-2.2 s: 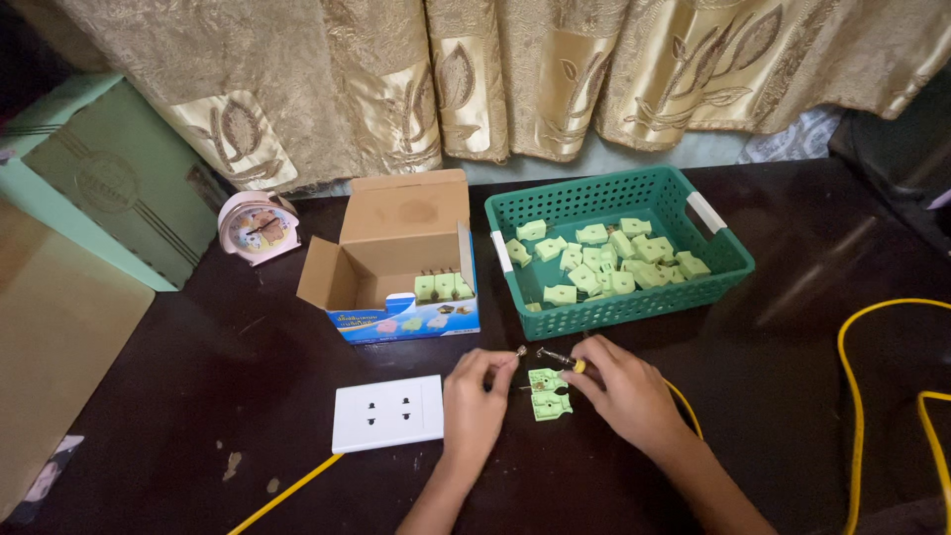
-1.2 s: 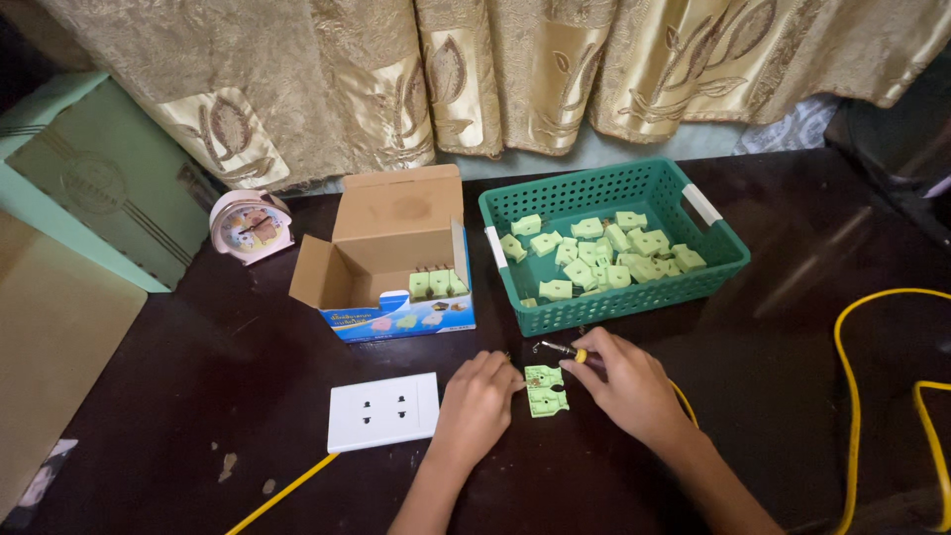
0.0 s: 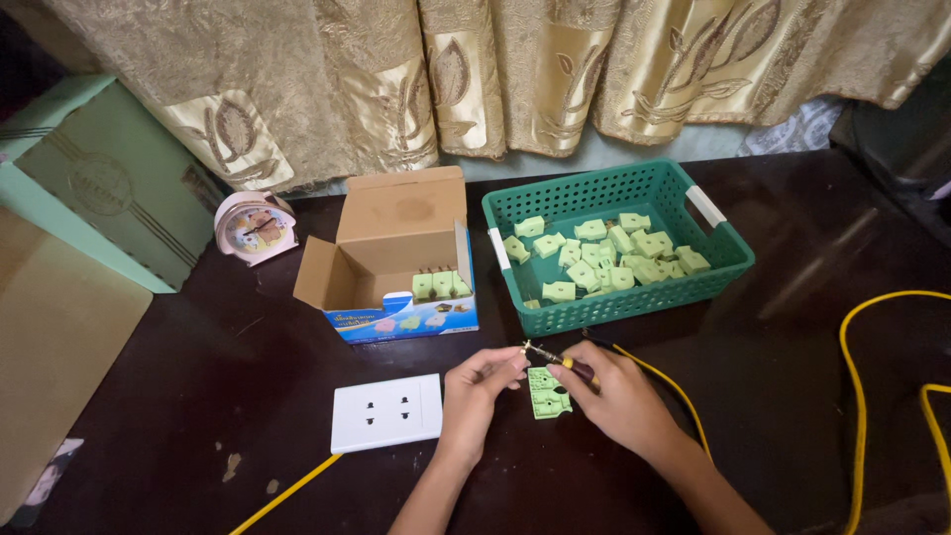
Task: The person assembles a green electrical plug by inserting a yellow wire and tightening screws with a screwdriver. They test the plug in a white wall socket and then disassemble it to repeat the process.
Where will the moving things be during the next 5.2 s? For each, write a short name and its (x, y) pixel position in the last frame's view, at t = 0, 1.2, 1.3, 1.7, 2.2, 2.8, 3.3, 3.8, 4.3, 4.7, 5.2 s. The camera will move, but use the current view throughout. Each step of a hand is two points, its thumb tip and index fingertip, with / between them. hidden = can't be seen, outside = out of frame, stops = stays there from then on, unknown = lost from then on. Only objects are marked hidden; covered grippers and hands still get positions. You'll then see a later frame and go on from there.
right hand: (556, 374)/(567, 372) (560, 365)/(563, 360) (558, 366)/(564, 355) (560, 366)/(573, 355) (565, 363)/(562, 334) (560, 374)/(575, 362) (564, 366)/(566, 344) (561, 365)/(569, 353) (561, 373)/(576, 365) (564, 369)/(564, 341) (562, 372)/(569, 357)

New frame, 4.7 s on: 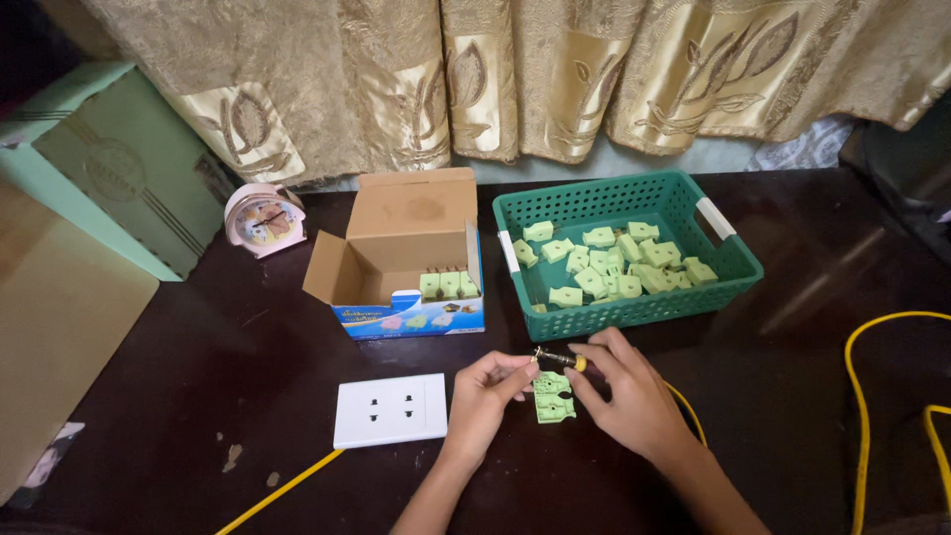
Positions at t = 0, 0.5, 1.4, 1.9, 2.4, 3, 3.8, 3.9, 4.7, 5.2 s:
right hand: (569, 374)/(570, 347) (567, 377)/(575, 363) (572, 374)/(576, 363) (567, 380)/(577, 366) (568, 381)/(575, 353) (570, 373)/(576, 360) (569, 376)/(573, 342) (576, 371)/(573, 341) (573, 375)/(580, 364) (576, 376)/(587, 367)

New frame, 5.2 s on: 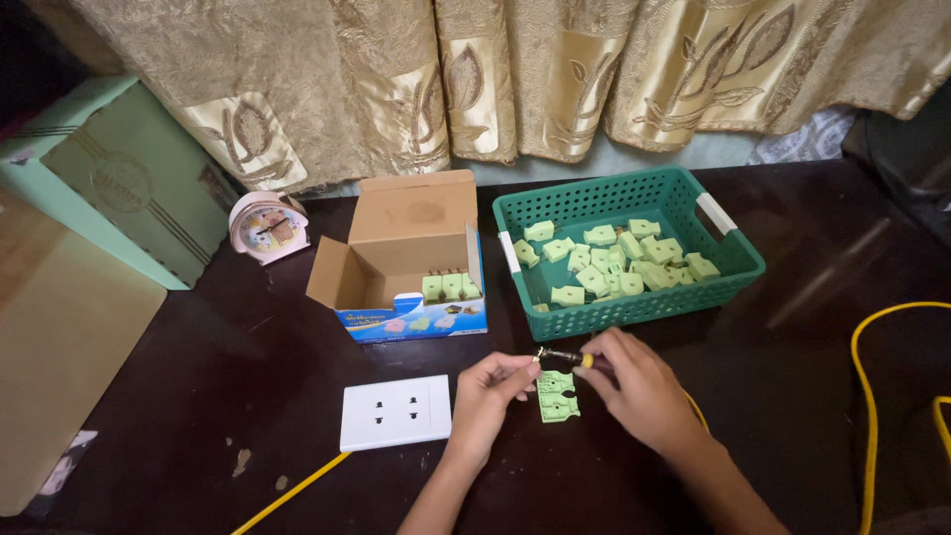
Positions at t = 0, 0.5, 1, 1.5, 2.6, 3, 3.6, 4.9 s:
red and yellow screwdriver: (587, 360) (634, 338) (634, 340) (626, 343) (666, 361) stops
brass plug prong: (538, 355) (533, 349) (529, 347) (532, 349) (540, 359) (545, 362) (546, 364) (554, 376)
left hand: (535, 368)/(538, 365) (529, 361)/(530, 361) (525, 359)/(527, 361) (528, 363)/(527, 360) (530, 367)/(526, 347) (536, 371)/(528, 345) (538, 372)/(536, 351) (539, 377)/(555, 368)
right hand: (579, 374)/(590, 365) (632, 345)/(635, 329) (629, 349)/(634, 337) (619, 358)/(633, 349) (587, 354)/(594, 379) (577, 363)/(589, 383) (571, 368)/(583, 386) (579, 363)/(580, 378)

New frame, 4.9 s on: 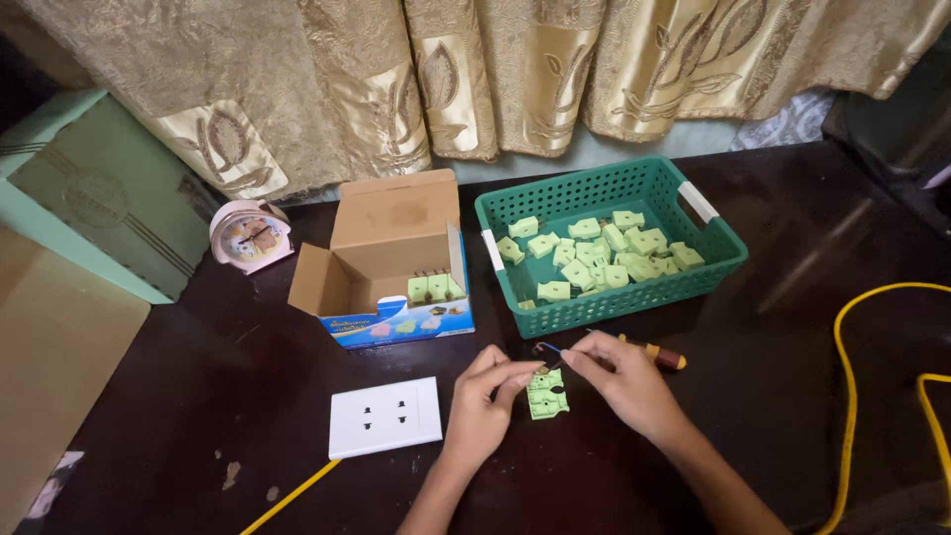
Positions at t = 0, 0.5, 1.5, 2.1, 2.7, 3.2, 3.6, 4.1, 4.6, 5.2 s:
brass plug prong: hidden hidden (510, 350) (525, 360) (528, 365) stops
brass plug prong: (541, 370) (543, 367) (535, 378) stops
left hand: (526, 372)/(541, 363) (511, 361)/(511, 351) (502, 355)/(500, 360) (522, 366)/(520, 357) (519, 367)/(526, 366) (512, 374)/(523, 378) (500, 384)/(522, 379) (517, 386)/(523, 389) (498, 389)/(521, 384) (508, 387)/(526, 385)
right hand: (566, 356)/(568, 371) (567, 354)/(573, 371) (562, 364)/(574, 381) (556, 371)/(565, 385) (558, 374)/(562, 381) stops

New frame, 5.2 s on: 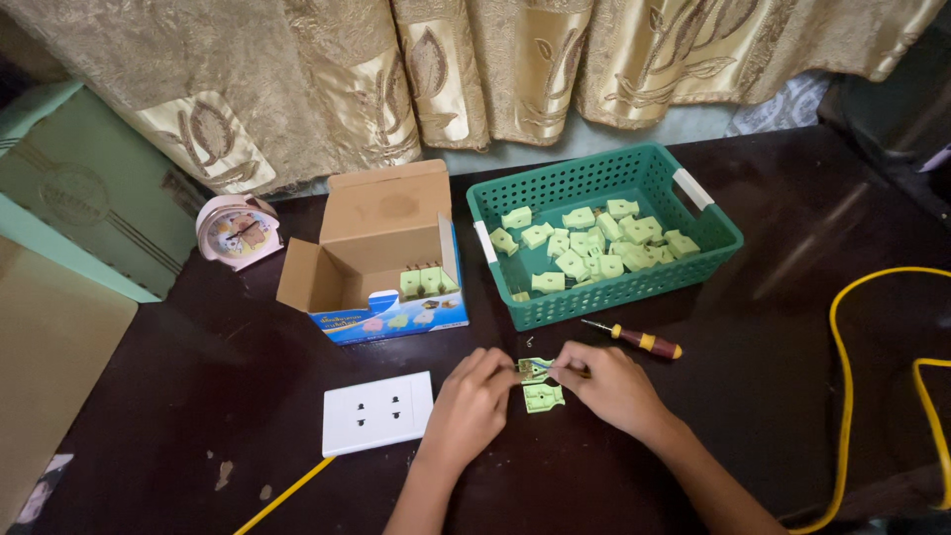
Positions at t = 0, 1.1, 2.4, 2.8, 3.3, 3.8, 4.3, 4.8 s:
green plug base half: (535, 370) (535, 370) (539, 373) (545, 373) (541, 372) (566, 341) (563, 342) (550, 353)
green plug cover half: (542, 398) (542, 403) (539, 370) (545, 370) (541, 366) (567, 338) (563, 339) (550, 350)
brass plug prong: (522, 364) hidden hidden hidden hidden (550, 325) (547, 323) (532, 333)
brass plug prong: (525, 376) hidden hidden hidden hidden (544, 332) (541, 331) (526, 342)
left hand: (502, 381)/(520, 379) (549, 419)/(548, 386) (538, 385)/(537, 363) (521, 380)/(536, 356) (534, 377)/(536, 360) (531, 367)/(529, 342) (531, 365)/(526, 350) (526, 356)/(526, 356)
right hand: (553, 373)/(561, 382) (557, 375)/(560, 383) (556, 376)/(548, 375) (550, 381)/(542, 363) (544, 376)/(550, 377) (571, 352)/(577, 355) (567, 350)/(572, 359) (554, 361)/(553, 367)

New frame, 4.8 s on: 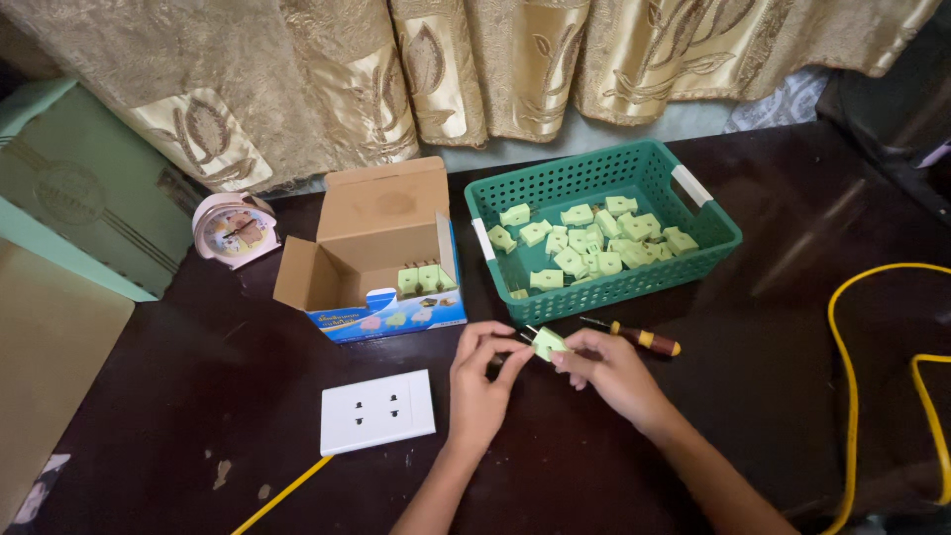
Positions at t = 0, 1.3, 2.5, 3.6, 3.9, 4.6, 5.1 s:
yellow cable: (844, 346) (837, 345) (817, 348) stops
green plug base half: (550, 348) (527, 351) (494, 339) (514, 349) (517, 349) (516, 347) (505, 343)
green plug cover half: (550, 345) (527, 349) (494, 337) (514, 347) (517, 348) (516, 346) (505, 341)
brass plug prong: (532, 328) (512, 330) (494, 315) (518, 321) (521, 321) (520, 321) (506, 314)
brass plug prong: (526, 337) hidden (487, 318) (507, 321) (509, 321) (508, 321) (495, 316)
small metal screw: (529, 336) (529, 336) (529, 336) (517, 346) (519, 347) (517, 346) (506, 342)
left hand: (526, 351)/(526, 351) (506, 340)/(503, 312) (497, 346)/(499, 344) (510, 350)/(517, 351) (511, 349)/(519, 352) (509, 349)/(521, 343) (500, 344)/(513, 342)
right hand: (553, 356)/(553, 362) (538, 361)/(530, 373) (544, 343)/(539, 331) (528, 346)/(525, 350) (526, 355)/(523, 350) (532, 369)/(515, 347) (625, 343)/(637, 329)

